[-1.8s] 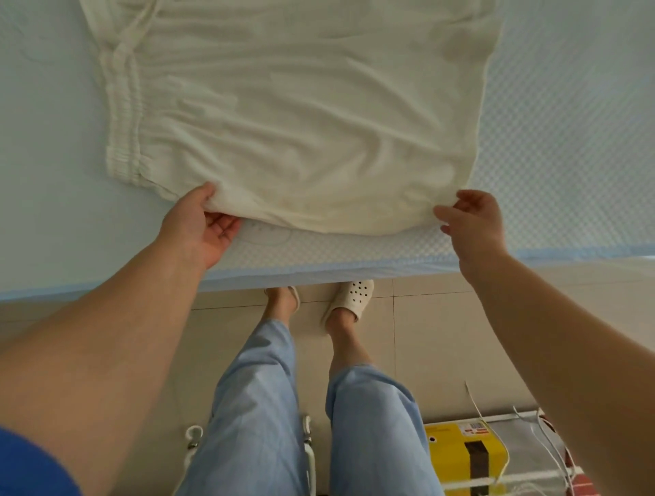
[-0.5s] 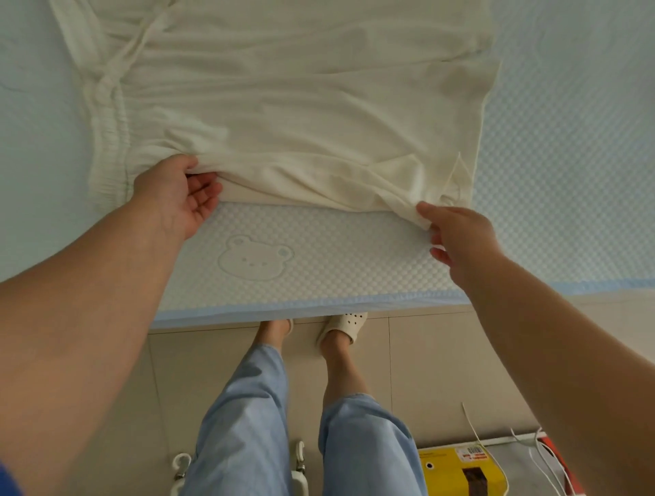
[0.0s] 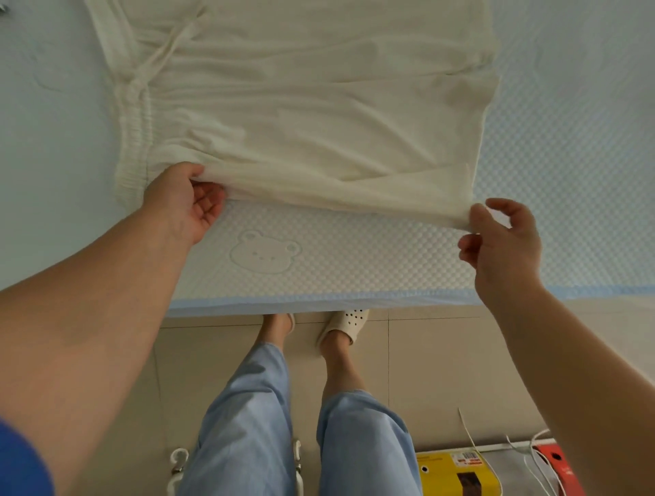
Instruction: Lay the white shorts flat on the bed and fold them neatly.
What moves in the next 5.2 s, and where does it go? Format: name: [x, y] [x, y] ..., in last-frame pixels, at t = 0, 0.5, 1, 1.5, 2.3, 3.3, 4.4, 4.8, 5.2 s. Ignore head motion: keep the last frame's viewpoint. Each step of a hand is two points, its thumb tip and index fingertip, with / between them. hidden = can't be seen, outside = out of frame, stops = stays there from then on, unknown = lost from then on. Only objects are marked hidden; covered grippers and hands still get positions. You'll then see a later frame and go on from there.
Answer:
white shorts: [302, 97] [292, 53] outside outside outside outside [429, 270] [347, 208] [330, 114]
left hand: [206, 167]/[210, 174] [174, 182]/[182, 166] [147, 52]/[138, 75] outside outside outside outside [153, 124]/[151, 131] [169, 5]/[154, 29]
right hand: [473, 205]/[484, 203] [499, 210]/[498, 205] outside outside outside outside outside [577, 103]/[586, 69] outside

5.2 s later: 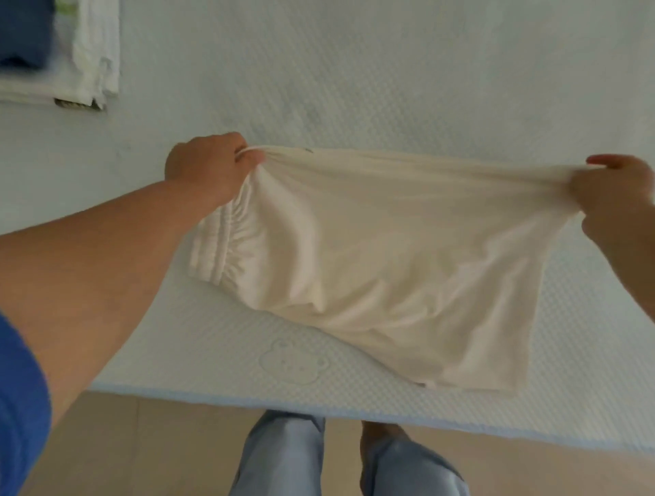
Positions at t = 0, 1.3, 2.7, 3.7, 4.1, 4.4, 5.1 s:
white shorts: [384, 256] [379, 217] [421, 282] [417, 287] [420, 299] [406, 277] [391, 260]
left hand: [260, 147]/[238, 157] [414, 287]/[411, 278] [410, 351]/[404, 346] [411, 360]/[406, 365] [401, 371]/[396, 393] [408, 368]/[376, 310] [386, 383]/[399, 351]
right hand: [572, 183]/[578, 157] [530, 278]/[530, 283] [512, 356]/[519, 345] [510, 370]/[513, 377] [513, 375]/[513, 353] [487, 370]/[496, 323] [502, 392]/[490, 363]

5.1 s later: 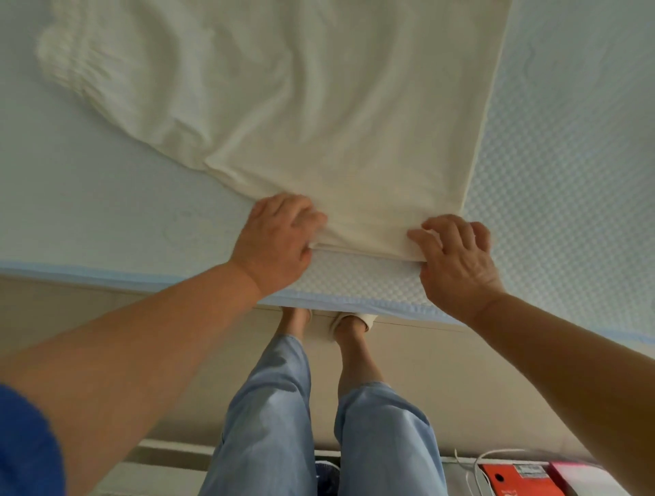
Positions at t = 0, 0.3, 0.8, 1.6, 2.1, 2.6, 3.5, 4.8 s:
white shorts: [297, 102] [290, 99] [271, 50] [285, 50] [286, 41] [283, 59] [208, 9] [206, 50]
left hand: [300, 253]/[315, 218] [306, 230]/[320, 214] [327, 115]/[295, 138] [325, 76]/[314, 101] [343, 95]/[329, 80] [397, 139]/[406, 113] outside/[248, 51] [299, 82]/[299, 24]
right hand: [434, 266]/[421, 231] [429, 247]/[424, 241] [466, 135]/[455, 125] [445, 118]/[477, 84] [465, 117]/[494, 89] [450, 98]/[468, 98] [196, 61]/[230, 17] [268, 155]/[284, 104]

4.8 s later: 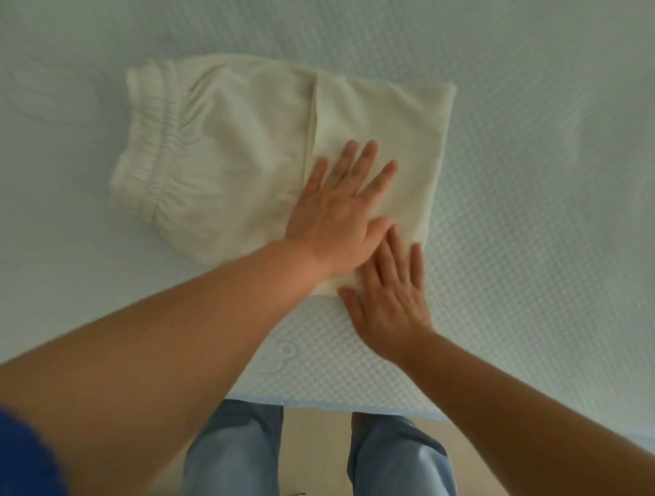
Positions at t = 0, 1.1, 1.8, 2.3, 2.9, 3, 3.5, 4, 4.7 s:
white shorts: [281, 169] [283, 171] [344, 174] [357, 174] [257, 82] [183, 129] [206, 212] outside hidden
left hand: [382, 216]/[384, 159] [198, 222]/[186, 238] [363, 251]/[337, 193] [389, 214]/[328, 152] [236, 153]/[301, 176] [132, 153]/[167, 197] [188, 254]/[186, 244] outside unknown
right hand: [343, 283]/[360, 230] [336, 231]/[363, 181] [418, 198]/[422, 198] [386, 191]/[388, 188] [200, 115]/[213, 119] [92, 146]/[96, 170] [237, 211]/[271, 204] outside unknown

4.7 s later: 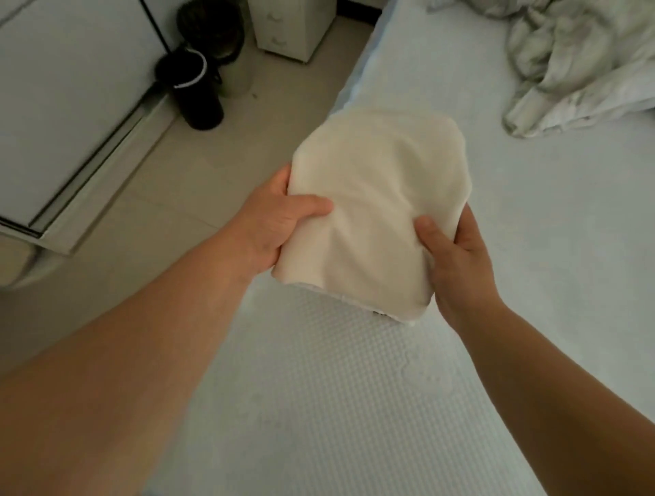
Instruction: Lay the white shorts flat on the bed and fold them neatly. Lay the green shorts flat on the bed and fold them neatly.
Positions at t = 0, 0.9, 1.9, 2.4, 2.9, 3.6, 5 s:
left hand: [330, 210]/[327, 172] [312, 284]/[305, 266] outside [637, 356]/[633, 327] [647, 362]/[629, 324] [644, 472]/outside unknown
right hand: [416, 217]/[429, 188] [404, 312]/[426, 300] outside outside outside [645, 462]/[640, 473] unknown

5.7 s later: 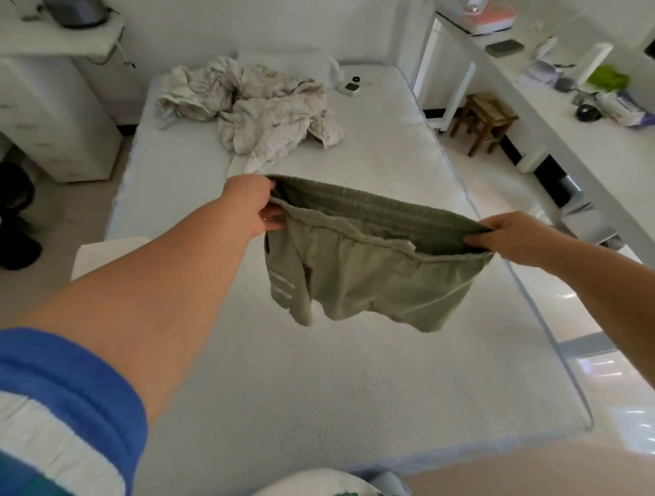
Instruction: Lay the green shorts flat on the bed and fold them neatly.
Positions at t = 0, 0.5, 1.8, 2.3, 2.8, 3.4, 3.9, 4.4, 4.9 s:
green shorts: [368, 261] [362, 322] [484, 279] [471, 281] [369, 327] [314, 342] [322, 345] [324, 351] [316, 340]
left hand: [274, 188]/[278, 187] [316, 225]/[324, 226] [435, 200]/[448, 198] [401, 239]/[415, 236] [284, 307]/[296, 304] [240, 349]/[239, 346] [272, 409]/[268, 415] [280, 426]/[267, 421] [279, 439]/[282, 419]
right hand: [464, 237]/[462, 239] [423, 306]/[428, 311] [603, 261]/[597, 247] [507, 334]/[507, 332] [344, 423]/[347, 408] [275, 434]/[277, 421] [355, 442]/[353, 412] [361, 437]/[351, 415] [352, 404]/[349, 399]

